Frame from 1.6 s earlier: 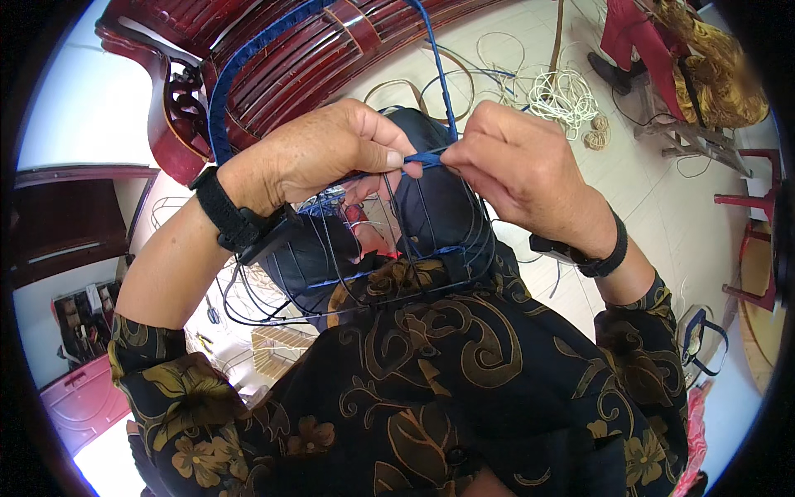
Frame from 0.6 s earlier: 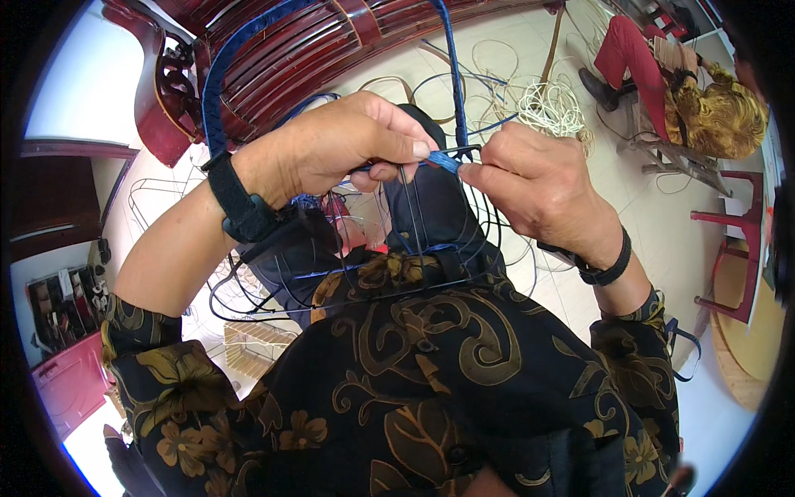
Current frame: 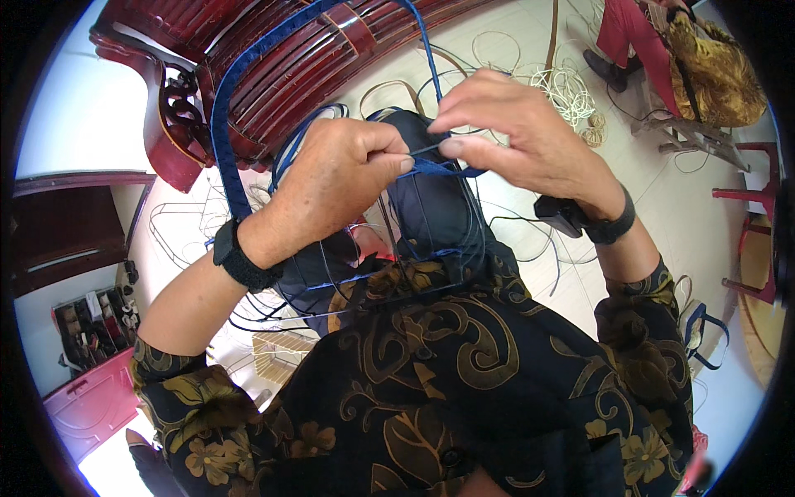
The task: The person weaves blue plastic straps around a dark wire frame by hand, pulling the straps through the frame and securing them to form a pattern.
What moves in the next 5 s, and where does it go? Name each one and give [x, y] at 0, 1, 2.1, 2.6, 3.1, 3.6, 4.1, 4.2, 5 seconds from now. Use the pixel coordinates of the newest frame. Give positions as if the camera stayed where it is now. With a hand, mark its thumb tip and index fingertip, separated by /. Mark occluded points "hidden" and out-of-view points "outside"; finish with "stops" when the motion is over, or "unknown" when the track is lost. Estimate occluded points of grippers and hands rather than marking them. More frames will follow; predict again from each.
dark wire basket frame with blue-wrapped handle: [366, 224] [352, 231] [348, 227] [347, 230] [351, 224] [346, 230] [346, 231] [346, 232] [349, 226]
long blue plastic strap: [442, 169] [407, 142] [405, 161] [407, 168] [412, 165] [393, 166] [391, 164] [390, 166] [416, 170]
left hand: [405, 161]/[392, 168] [396, 164]/[392, 172] [392, 173]/[401, 170] [390, 172]/[387, 176] [399, 165]/[406, 173] [384, 177]/[391, 170] [382, 172]/[378, 170] [380, 171]/[378, 170] [394, 167]/[400, 169]
right hand: [454, 150]/[447, 136] [423, 123]/[430, 106] [424, 148]/[429, 139] [449, 173]/[435, 167] [452, 185]/[434, 171] [413, 157]/[411, 148] [409, 157]/[403, 153] [417, 164]/[408, 160] [448, 203]/[451, 188]

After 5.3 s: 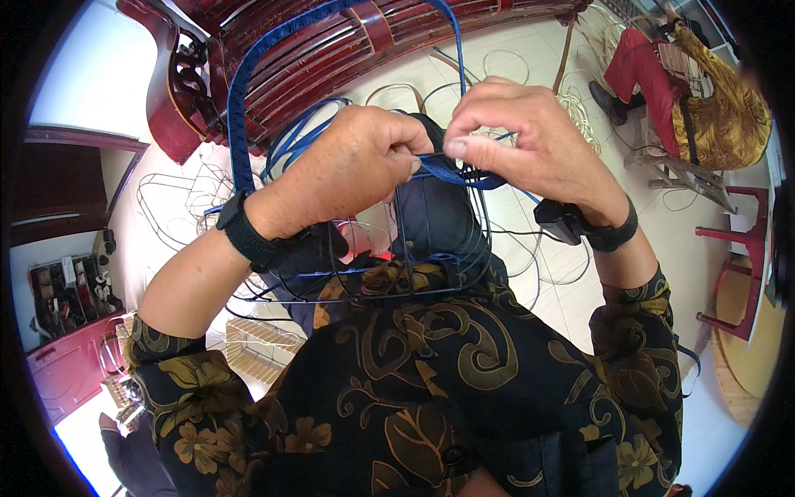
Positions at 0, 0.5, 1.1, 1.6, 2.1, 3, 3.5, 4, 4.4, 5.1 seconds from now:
dark wire basket frame with blue-wrapped handle: [366, 219] [367, 219] [368, 219] [368, 213] [372, 218] [388, 203] [374, 216] [371, 226] [377, 224] [372, 234]
long blue plastic strap: [457, 176] [427, 156] [431, 157] [439, 152] [441, 155] [465, 170] [539, 82] [601, 189] [581, 192] [475, 131]
left hand: [413, 162]/[420, 163] [397, 166]/[417, 156] [410, 163]/[406, 169] [423, 157]/[420, 164] [428, 156]/[417, 160] [409, 161]/[407, 156] [413, 153]/[419, 130] [432, 177]/[438, 175] [432, 165]/[446, 162] [424, 169]/[426, 159]
right hand: [452, 158]/[463, 146] [435, 174]/[442, 164] [437, 168]/[449, 163] [431, 166]/[443, 158] [436, 166]/[448, 162] [422, 169]/[411, 168] unknown

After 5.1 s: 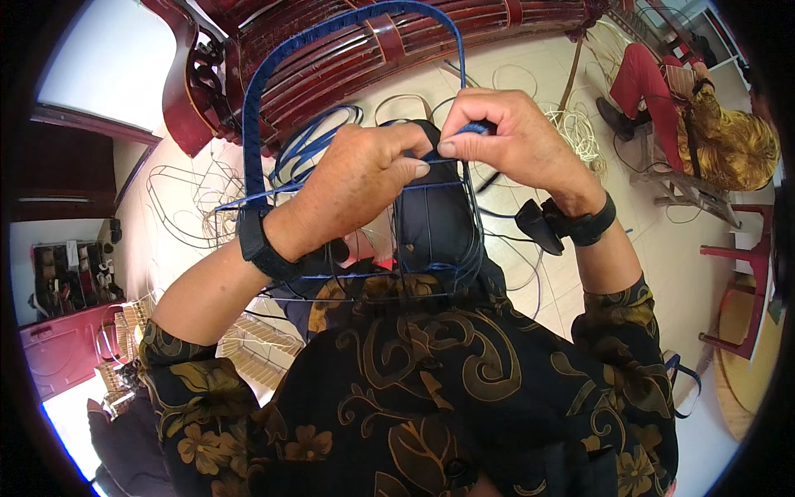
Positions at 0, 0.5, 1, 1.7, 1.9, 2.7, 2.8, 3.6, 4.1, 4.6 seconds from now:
dark wire basket frame with blue-wrapped handle: [366, 229] [370, 230] [367, 227] [363, 219] [357, 217] stops
long blue plastic strap: [470, 130] [447, 174] [446, 178] [441, 180] [439, 180] [433, 183] [431, 184] [424, 180] [422, 175] [425, 183]
left hand: [420, 166]/[422, 157] [423, 176]/[431, 169] [418, 179]/[426, 174] [424, 183]/[425, 190] [436, 169]/[431, 191] [415, 168]/[415, 187] [410, 179]/[417, 192] [402, 187]/[409, 201] [409, 181]/[405, 195] [402, 177]/[424, 183]
right hand: [443, 152]/[449, 141] [462, 179]/[470, 171] [464, 194]/[473, 188] [476, 201]/[467, 188] [472, 204]/[461, 189] [465, 202]/[456, 191] [469, 203]/[457, 191] [448, 183]/[448, 173] [438, 163]/[444, 159] [464, 208]/[454, 196]

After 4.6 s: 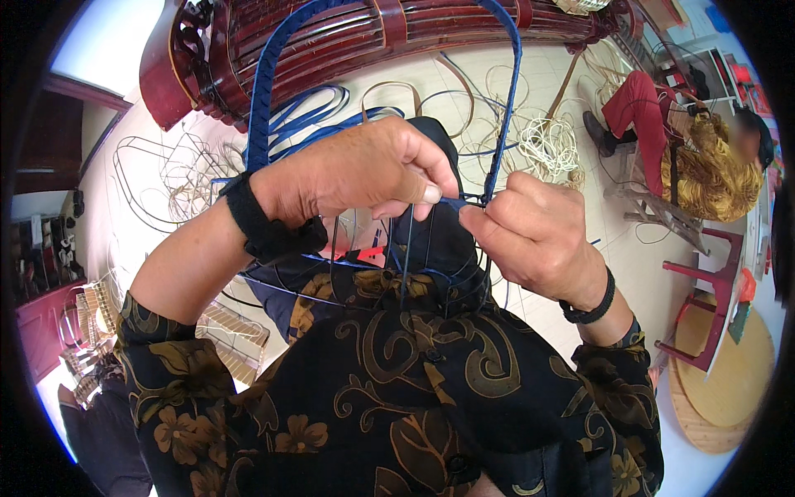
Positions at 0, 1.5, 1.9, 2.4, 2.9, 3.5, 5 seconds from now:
dark wire basket frame with blue-wrapped handle: [368, 229] [396, 229] [398, 226] [390, 236] [382, 237] [382, 236] [374, 253]
long blue plastic strap: [455, 204] [489, 235] [487, 229] [504, 136] [606, 188] [559, 222] [476, 208]
left hand: [431, 194]/[450, 200] [430, 191]/[442, 186] [426, 186]/[440, 185] [436, 197]/[443, 182] [420, 183]/[436, 175] [431, 190]/[449, 171] [456, 204]/[457, 213]
right hand: [492, 234]/[488, 224] [462, 199]/[439, 199] [466, 184]/[464, 183] [562, 65]/[566, 47] [764, 274]/[759, 264] [690, 257]/[697, 250] [492, 219]/[508, 212]

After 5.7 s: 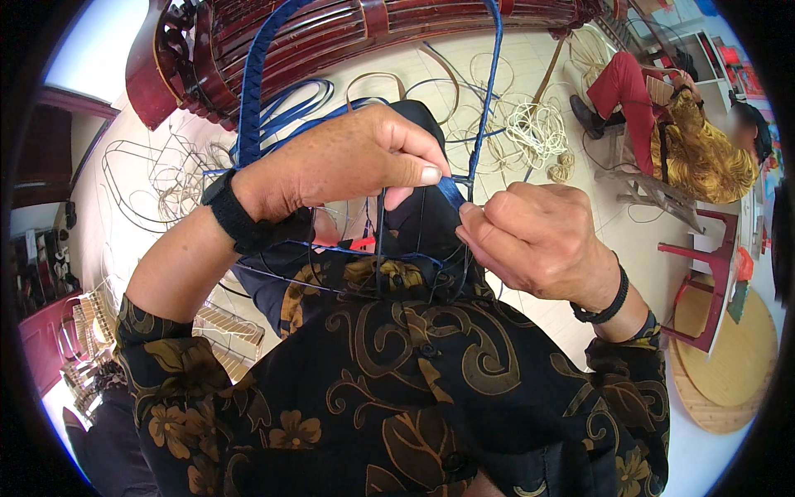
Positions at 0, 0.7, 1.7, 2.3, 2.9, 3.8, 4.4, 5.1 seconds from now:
dark wire basket frame with blue-wrapped handle: [355, 224] [360, 220] [387, 206] [381, 206] [377, 217] [385, 212] [382, 209] [365, 215]
long blue plastic strap: [452, 193] [462, 231] [463, 228] [465, 214] [457, 217] [459, 222] [424, 136] [596, 149]
left hand: [435, 176]/[440, 184] [434, 173]/[420, 163] [416, 163]/[421, 152] [401, 161]/[418, 150] [402, 169]/[418, 162] [402, 175]/[420, 166] [399, 174]/[419, 159] [414, 174]/[438, 158]
right hand: [475, 226]/[478, 220] [472, 154]/[465, 147] [441, 154]/[395, 136] [447, 143]/[415, 116] [454, 131]/[418, 121] [455, 178]/[390, 150] [432, 101]/[423, 92] [746, 175]/[754, 174]

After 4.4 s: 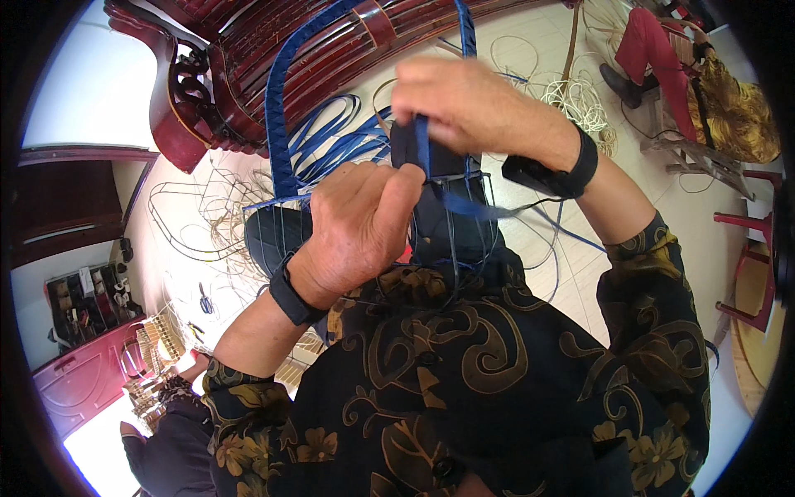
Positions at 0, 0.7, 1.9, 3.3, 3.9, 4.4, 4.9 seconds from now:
dark wire basket frame with blue-wrapped handle: [388, 231] [374, 238] [384, 242] [376, 246] [376, 251] [385, 245] [384, 244]
long blue plastic strap: [425, 149] [631, 122] [446, 167] [449, 197] [450, 205] [439, 219] [428, 216]
left hand: [403, 193]/[414, 178] [417, 191]/[433, 173] [412, 191]/[413, 184] [414, 198]/[427, 182] [438, 198]/[429, 208] [438, 198]/[427, 203] [431, 208]/[423, 206]

